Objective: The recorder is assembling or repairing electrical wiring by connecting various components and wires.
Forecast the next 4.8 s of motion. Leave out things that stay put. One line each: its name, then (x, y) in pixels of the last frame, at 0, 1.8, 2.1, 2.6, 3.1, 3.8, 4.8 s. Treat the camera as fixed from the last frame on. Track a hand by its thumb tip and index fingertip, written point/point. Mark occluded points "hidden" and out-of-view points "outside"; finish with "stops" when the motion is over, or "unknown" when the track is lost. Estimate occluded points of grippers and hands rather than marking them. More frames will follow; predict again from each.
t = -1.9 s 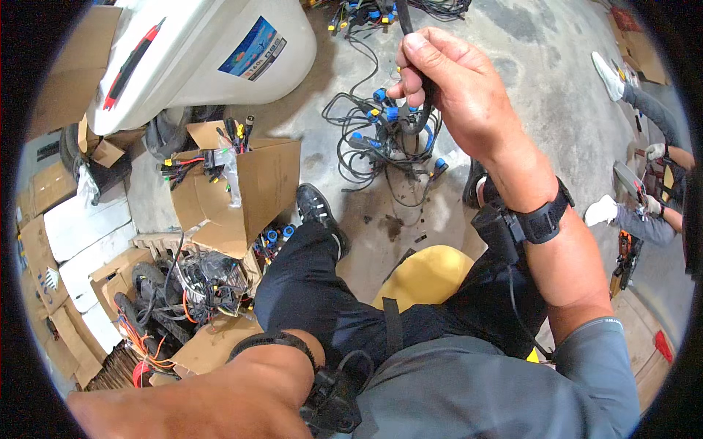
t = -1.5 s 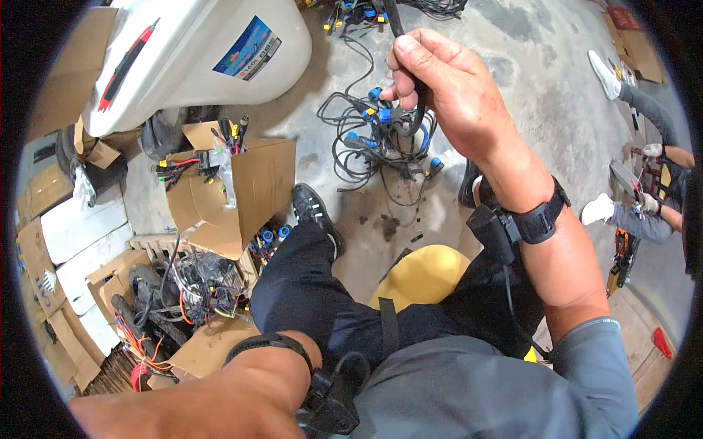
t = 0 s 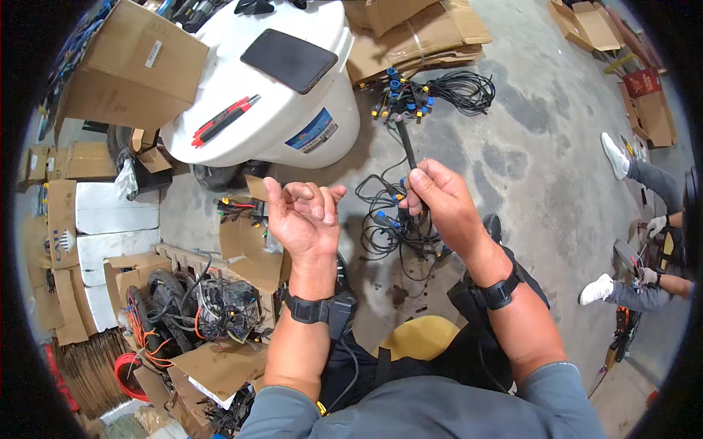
short black cable with blue elbow connector: (411, 157) (320, 198) (302, 211) (285, 203) (301, 186) (283, 200) (278, 194)
left hand: (260, 182)/(307, 197) (288, 190)/(294, 169) (366, 202)/(366, 193) (343, 196)/(343, 180) (334, 179)/(352, 202) (324, 190)/(347, 206) (313, 185)/(338, 206)
right hand: (414, 172)/(407, 185) (401, 223)/(399, 200) (404, 204)/(400, 173) (395, 210)/(387, 184) (373, 252)/(365, 225) (368, 253)/(377, 225) (364, 257)/(362, 220)

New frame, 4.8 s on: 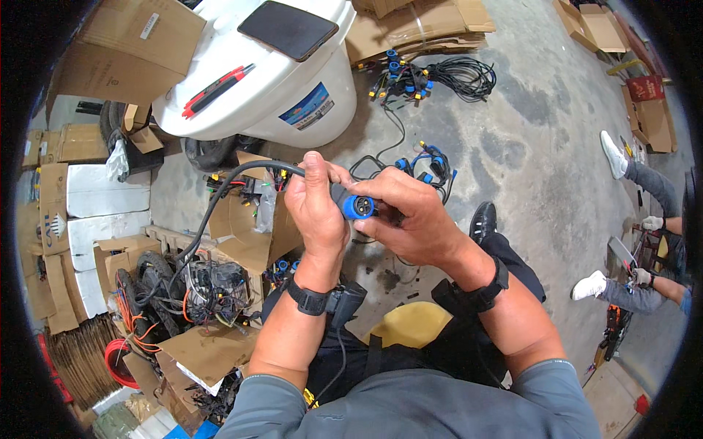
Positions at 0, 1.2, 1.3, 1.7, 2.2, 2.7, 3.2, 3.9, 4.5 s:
short black cable with blue elbow connector: (269, 164) (282, 157) (283, 156) (285, 153) (287, 152) (283, 154) (292, 150) (382, 158) (388, 164)
left hand: (307, 155)/(332, 179) (326, 151)/(344, 179) (322, 150)/(343, 179) (318, 150)/(342, 182) (319, 151)/(343, 182) (311, 149)/(337, 179) (321, 149)/(346, 179) (446, 260)/(425, 255) (374, 167)/(373, 151)
right hand: (358, 233)/(358, 193) (361, 229)/(372, 200) (360, 228)/(366, 198) (363, 233)/(371, 203) (363, 238)/(364, 199) (365, 231)/(371, 199) (362, 233)/(365, 197) (398, 174)/(387, 160) (407, 174)/(401, 168)

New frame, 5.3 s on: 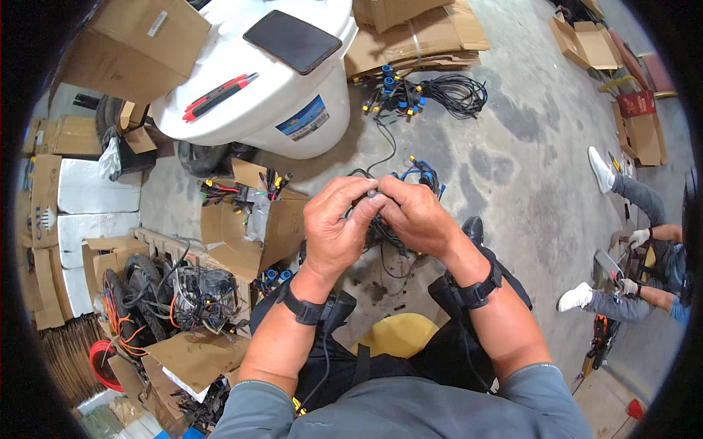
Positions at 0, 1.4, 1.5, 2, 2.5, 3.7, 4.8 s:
short black cable with blue elbow connector: (371, 195) (384, 209) (386, 192) (367, 192) (344, 195) (365, 193) (324, 201)
left hand: (380, 199)/(375, 185) (398, 217)/(394, 205) (403, 223)/(399, 210) (346, 182)/(353, 178) (289, 156)/(315, 164) (330, 167)/(346, 174) (256, 158)/(285, 161)
right hand: (379, 203)/(377, 196) (384, 208)/(376, 179) (383, 210)/(376, 177) (377, 210)/(382, 199) (365, 229)/(373, 222) (379, 210)/(386, 201) (361, 225)/(357, 214)

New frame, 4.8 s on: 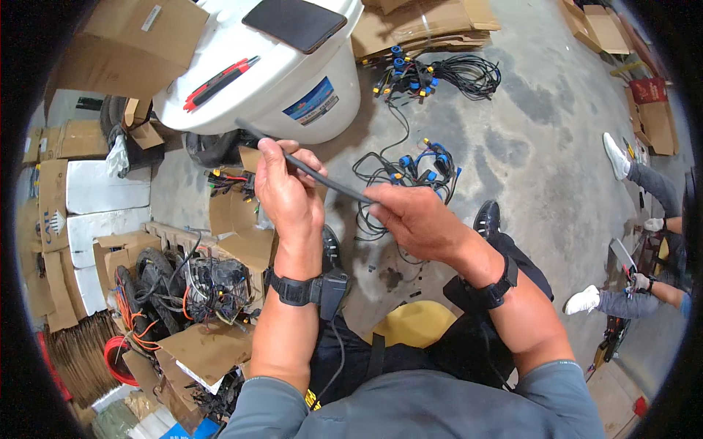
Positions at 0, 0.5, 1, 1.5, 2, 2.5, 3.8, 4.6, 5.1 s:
short black cable with blue elbow connector: (335, 185) (329, 217) (345, 169) (339, 200) (325, 179) (328, 153) (307, 152) (308, 152) (313, 148)
left hand: (260, 143)/(292, 145) (291, 139)/(324, 152) (275, 138)/(316, 140) (276, 140)/(307, 167) (222, 150)/(252, 149) (283, 139)/(295, 140) (332, 143)/(332, 145) (347, 151)/(341, 154) (338, 141)/(337, 142)
right hand: (375, 210)/(370, 198) (363, 249)/(358, 239) (389, 203)/(389, 193) (404, 215)/(404, 208) (390, 210)/(392, 204) (386, 217)/(379, 186) (398, 214)/(402, 199) (417, 201)/(419, 188) (416, 210)/(422, 196)

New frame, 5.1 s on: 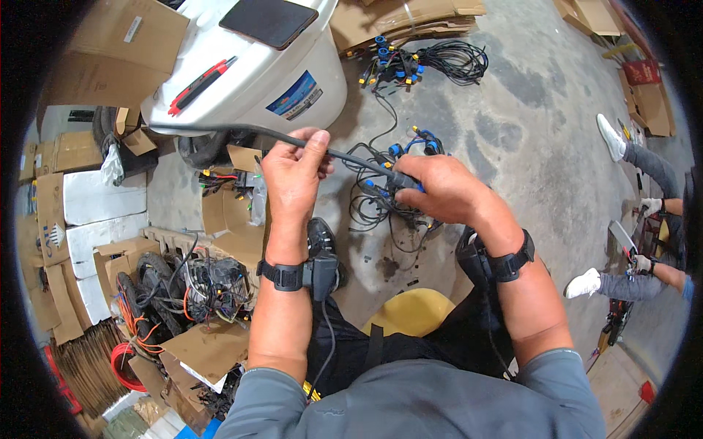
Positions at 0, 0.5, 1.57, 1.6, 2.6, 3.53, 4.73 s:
short black cable with blue elbow connector: (297, 142) (348, 162) (392, 178) (391, 178) hidden (378, 181) (376, 172)
left hand: (320, 133)/(321, 134) (384, 168)/(384, 167) (381, 180)/(380, 167) (380, 181)/(381, 167) (384, 188)/(386, 164) (377, 191)/(398, 160) (396, 184)/(388, 190)
right hand: (402, 197)/(409, 183) (384, 176)/(386, 157) (379, 187)/(375, 175) (379, 187)/(374, 175) (386, 193)/(369, 189) (385, 183)/(363, 179) (381, 176)/(367, 174)

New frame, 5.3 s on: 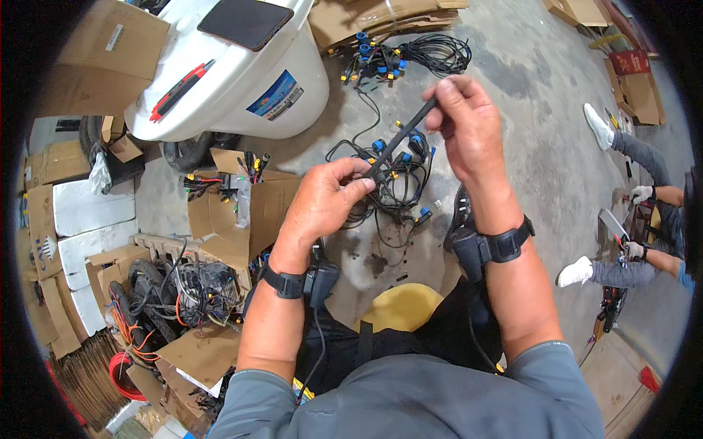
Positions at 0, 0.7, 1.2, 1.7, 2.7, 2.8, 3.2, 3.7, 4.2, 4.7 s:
short black cable with blue elbow connector: (393, 144) (386, 123) (414, 115) (409, 97) (375, 144) (335, 164) (207, 163) (196, 210) (201, 214) (204, 210)
long black cable with blue connector: hidden hidden hidden hidden hidden hidden (356, 187) (367, 192) (368, 197) (354, 205)
left hand: (371, 185)/(369, 176) (371, 174)/(378, 164) (376, 188)/(379, 174) (373, 180)/(376, 157) (354, 193)/(349, 141) (344, 179)/(328, 143) (218, 159)/(236, 156) (198, 210)/(224, 199) (200, 215)/(231, 199) (212, 205)/(235, 195)
right hand: (444, 84)/(437, 84) (380, 135)/(372, 132) (436, 85)/(433, 83) (390, 111)/(382, 113) (380, 115)/(403, 87) (369, 125)/(382, 105) (393, 193)/(391, 192) (376, 209)/(381, 197) (368, 226)/(371, 214) (362, 215)/(363, 217)

